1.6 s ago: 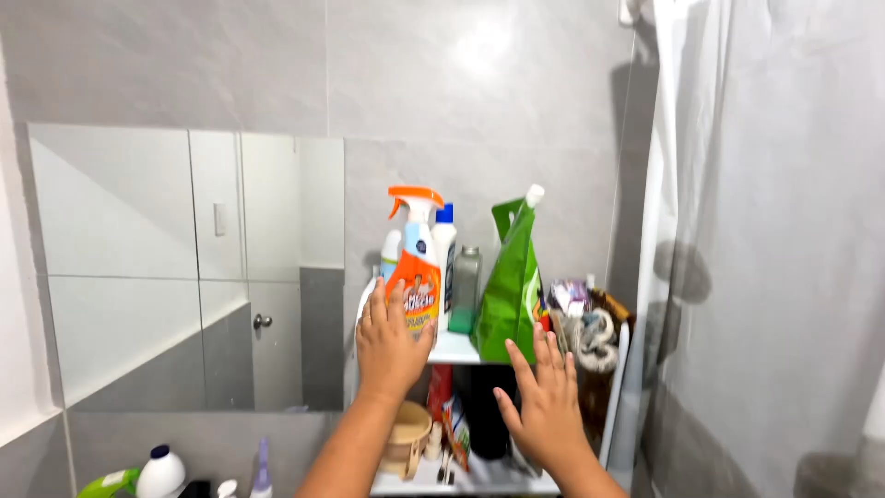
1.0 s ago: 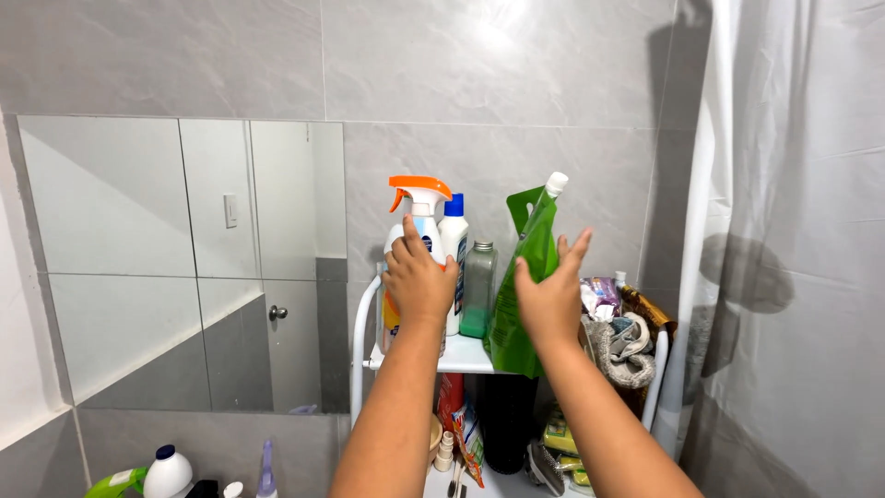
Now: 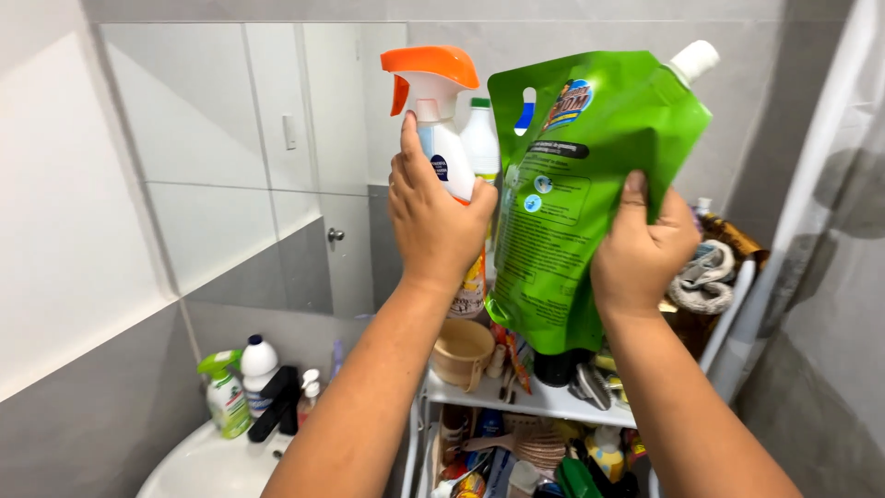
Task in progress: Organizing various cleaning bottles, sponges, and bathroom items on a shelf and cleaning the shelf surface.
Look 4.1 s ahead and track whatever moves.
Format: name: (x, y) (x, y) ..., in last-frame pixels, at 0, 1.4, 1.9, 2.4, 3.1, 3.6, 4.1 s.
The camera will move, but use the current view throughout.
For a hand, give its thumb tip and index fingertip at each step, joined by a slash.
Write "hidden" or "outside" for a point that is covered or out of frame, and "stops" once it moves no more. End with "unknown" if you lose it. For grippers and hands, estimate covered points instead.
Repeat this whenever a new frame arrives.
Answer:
spray bottle with orange trigger: (447, 173) (219, 485) (217, 493) hidden hidden hidden hidden
green refill pouch: (581, 201) (277, 473) (256, 452) (238, 422) stops
white bleach bottle with green cap and yellow label: (481, 155) (481, 155) (481, 155) (481, 155) (438, 187) (452, 192) (451, 189)
left hand: (479, 180)/(403, 118) (223, 455)/(208, 450) (227, 479)/(195, 481) (307, 277)/(276, 255) (466, 203)/(407, 162) (479, 200)/(418, 165) (478, 209)/(428, 174)
right hand: (634, 172)/(621, 171) (311, 439)/(306, 442) (288, 479)/(284, 472) (430, 328)/(424, 315) (491, 227)/(533, 185) (479, 191)/(516, 168) (488, 195)/(517, 172)

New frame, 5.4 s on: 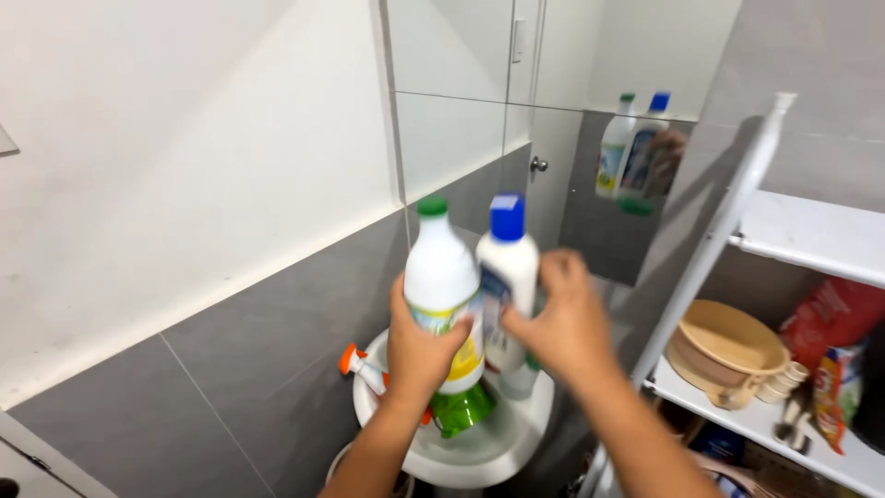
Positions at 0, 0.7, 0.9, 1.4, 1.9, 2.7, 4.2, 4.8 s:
white bleach bottle with green cap and yellow label: (444, 297) (431, 378) (433, 372) (417, 390) stops
white cleaner bottle with blue cap: (506, 284) (457, 385) (459, 387) (442, 393) stops
clear bottle of green liquid: (523, 353) (482, 418) (483, 395) (476, 399) stops
flat cream carded package: outside outside outside outside outside outside (395, 341) (392, 354)
purple plastic packet: outside outside outside outside outside outside (433, 215) (398, 303)
grey cleaning cloth: outside outside outside outside outside outside (421, 292) (410, 342)
left hand: (469, 318)/(414, 269) (439, 388)/(405, 369) (453, 408)/(429, 384) (464, 382)/(437, 360) outside outside (384, 373)/(398, 340) (407, 396)/(410, 372)
right hand: (506, 308)/(534, 268) (456, 397)/(476, 342) (466, 412)/(496, 361) (484, 428)/(513, 388) outside outside (455, 301)/(448, 263) (419, 344)/(413, 331)

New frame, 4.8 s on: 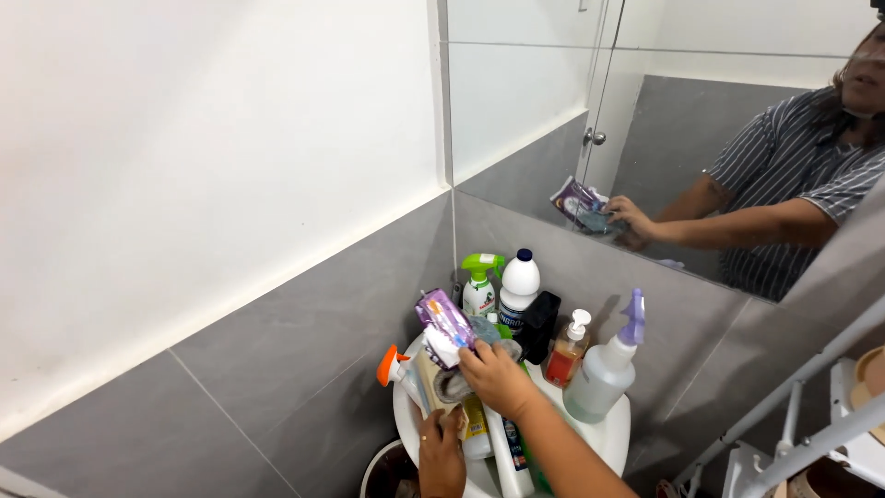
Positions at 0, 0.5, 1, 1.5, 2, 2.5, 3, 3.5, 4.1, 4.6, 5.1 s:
flat cream carded package: (434, 385) (444, 410) (440, 417) (435, 426) stops
purple plastic packet: (445, 326) (461, 350) (438, 353) stops
grey cleaning cloth: (463, 376) (484, 382) (472, 395) stops
blue and orange detergent sachet: outside outside outside outside outside outside outside outside (671, 459) (455, 378) (419, 363)
black studded tumbler: outside outside outside outside outside outside outside outside outside (565, 357) (547, 333)
left hand: (454, 437)/(458, 407) (449, 411)/(425, 383) (449, 372)/(445, 366) (582, 427)/(579, 424) outside outside outside outside (611, 409)/(603, 403) (435, 376)/(434, 376) (403, 363)/(402, 365)
right hand: (472, 377)/(463, 361) (466, 414)/(474, 398) (491, 422)/(486, 387) outside/(665, 476) outside outside outside outside outside (539, 380)/(593, 335) (520, 343)/(579, 320)

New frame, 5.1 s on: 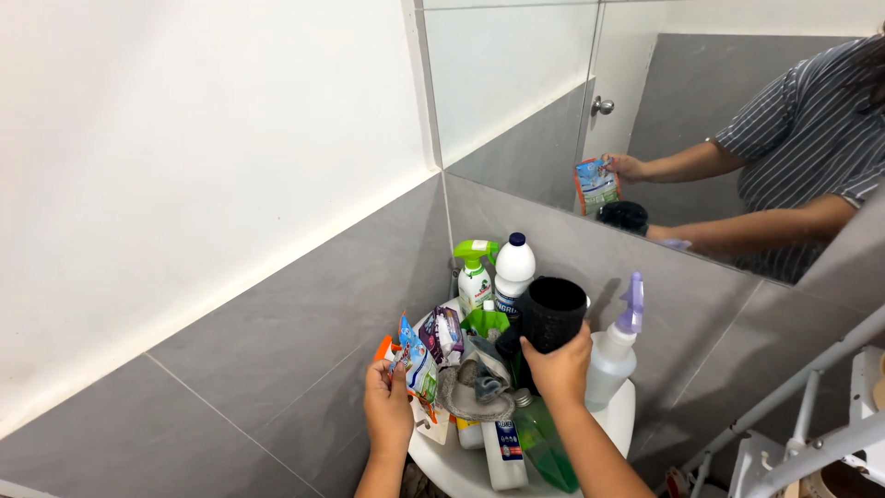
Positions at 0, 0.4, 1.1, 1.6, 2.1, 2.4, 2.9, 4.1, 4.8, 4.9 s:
blue and orange detergent sachet: (415, 365) (434, 359) (436, 451) (441, 419) (454, 456) (449, 446) stops
black studded tumbler: (550, 329) (541, 348) (537, 364) stops
beige cup with handle: outside outside outside outside outside outside outside outside (449, 326) (450, 321)
pair of toothbrushes: outside outside outside outside outside outside outside outside (491, 340) (487, 337)
left hand: (399, 364)/(398, 366) (416, 366)/(412, 369) (423, 453)/(422, 458) (467, 438)/(437, 427) (463, 451)/(427, 446) outside outside outside (463, 339)/(455, 338) (468, 346)/(457, 340)
right hand: (522, 339)/(585, 315) (513, 354)/(592, 326) (574, 473)/(618, 440) (554, 490)/(590, 446) outside outside outside outside (487, 348)/(493, 342) (484, 345)/(491, 345)

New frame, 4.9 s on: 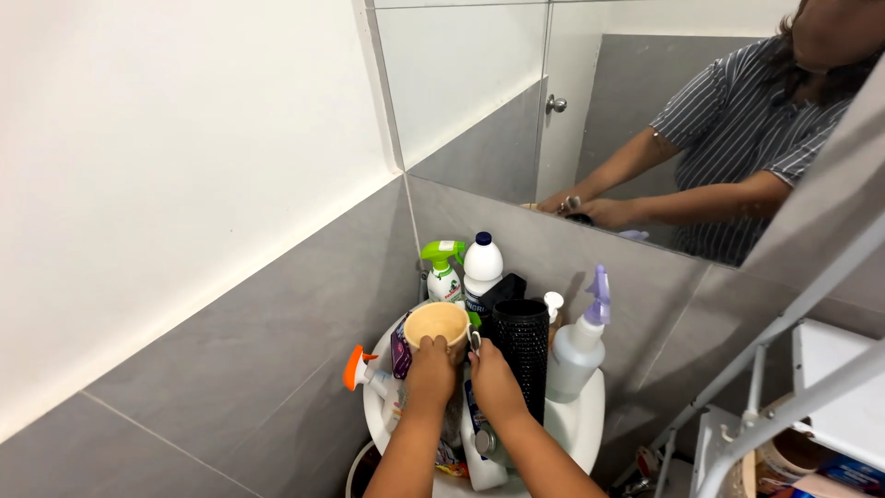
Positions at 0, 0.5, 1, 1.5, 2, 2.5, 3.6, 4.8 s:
pair of toothbrushes: (474, 343) (468, 366) hidden hidden hidden hidden hidden hidden
grey scrub brush: outside outside outside outside outside outside outside (357, 315)
yellow and green sponge packs: outside outside outside outside outside outside outside (431, 290)
left hand: (455, 354)/(443, 348) (446, 386)/(417, 345) (501, 383)/(491, 360) outside outside outside outside (382, 330)/(365, 316)
right hand: (471, 352)/(479, 351) (477, 382)/(478, 372) (531, 436)/(531, 396) outside outside outside outside (426, 307)/(474, 267)

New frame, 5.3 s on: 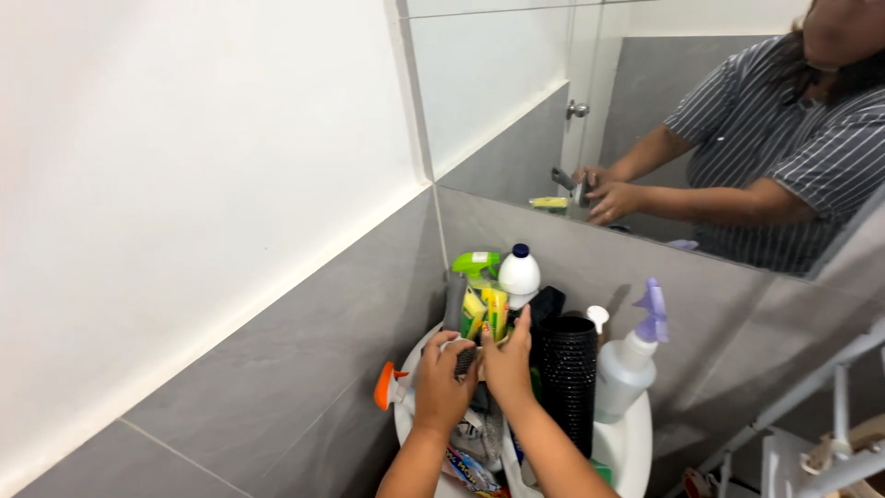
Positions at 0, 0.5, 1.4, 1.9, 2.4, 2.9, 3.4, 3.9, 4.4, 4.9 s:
grey scrub brush: (459, 339) (525, 363) (549, 404) stops
small cream ribbed bottle: outside outside outside outside outside (567, 441) (501, 416) (496, 437) (490, 458) hidden
red lotion tube: outside outside outside outside outside (691, 444) (531, 400) stops
left hand: (475, 364)/(467, 343) (544, 381)/(523, 349) outside outside outside (595, 454)/(569, 417) (512, 428)/(501, 411) (518, 432)/(504, 396) (509, 466)/(487, 446) (496, 463)/(478, 436)
right hand: (485, 332)/(529, 306) (582, 406)/(606, 377) outside outside outside (690, 487)/(679, 452) (547, 418)/(543, 385) (594, 493)/(593, 456) (594, 495)/(600, 455) outside/(601, 457)

